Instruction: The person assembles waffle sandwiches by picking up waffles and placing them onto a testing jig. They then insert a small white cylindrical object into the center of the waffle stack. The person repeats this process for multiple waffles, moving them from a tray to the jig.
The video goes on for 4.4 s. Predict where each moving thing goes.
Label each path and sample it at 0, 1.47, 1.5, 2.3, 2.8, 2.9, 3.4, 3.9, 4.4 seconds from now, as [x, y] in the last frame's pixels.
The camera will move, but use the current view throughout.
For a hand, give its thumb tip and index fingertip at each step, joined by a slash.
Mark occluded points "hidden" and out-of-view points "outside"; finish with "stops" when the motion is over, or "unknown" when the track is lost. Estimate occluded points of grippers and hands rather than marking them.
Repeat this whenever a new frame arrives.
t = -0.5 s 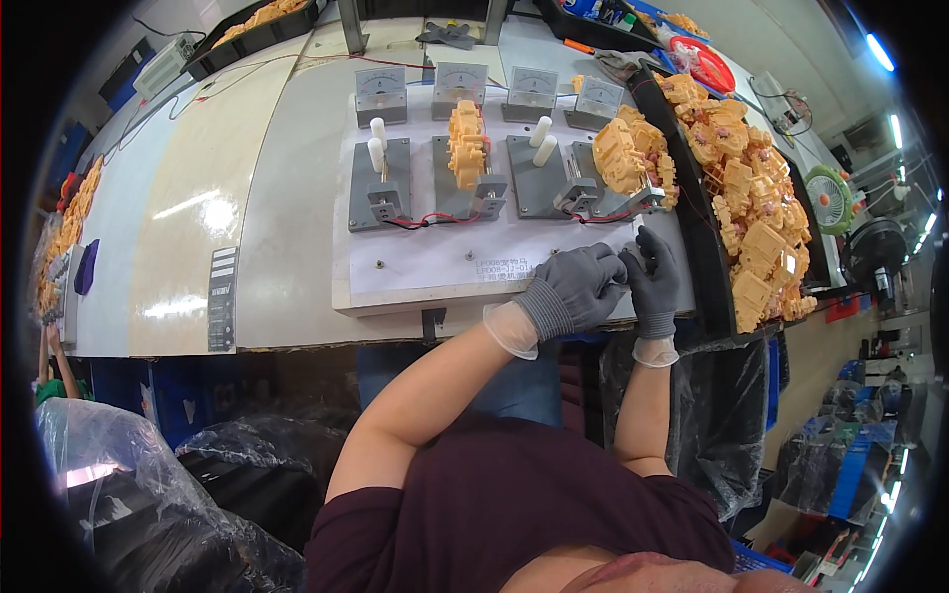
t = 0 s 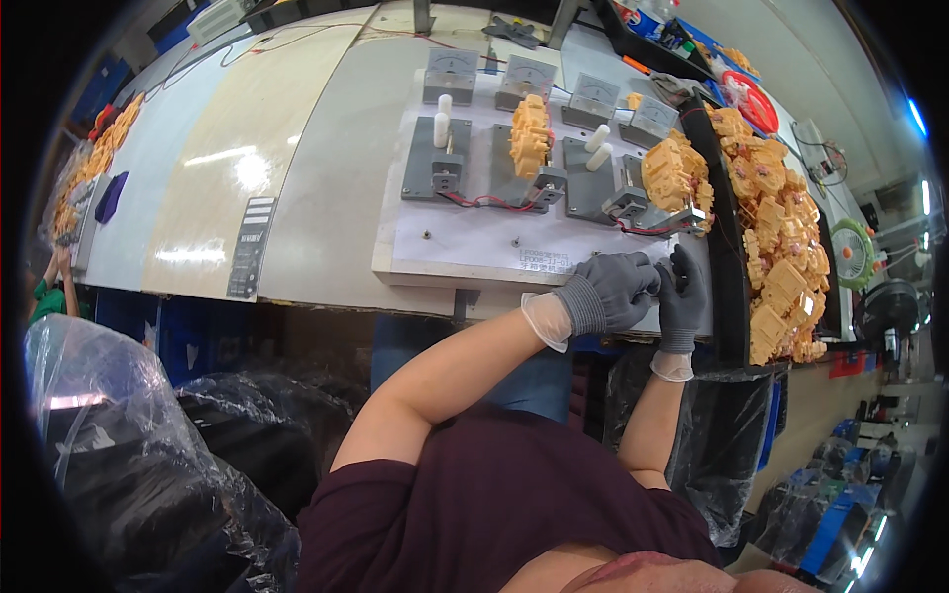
orange plastic gearbox: [529, 136] [529, 136] [529, 136] [529, 136] [534, 130] [533, 123] [733, 231] [694, 238] [692, 242]
left hand: [648, 298]/[648, 287] [521, 291]/[526, 277] [522, 293]/[526, 278] [559, 239]/[544, 178] [522, 248]/[549, 205] [519, 253]/[547, 209] [530, 242]/[537, 211] [660, 286]/[659, 252] [672, 261]/[662, 221]
right hand: [657, 269]/[674, 249] [525, 255]/[527, 238] [525, 256]/[527, 239] [522, 248]/[525, 222] [525, 151]/[543, 117] [501, 143]/[523, 104] [724, 247]/[747, 217] [699, 245]/[726, 227] [673, 272]/[677, 261]

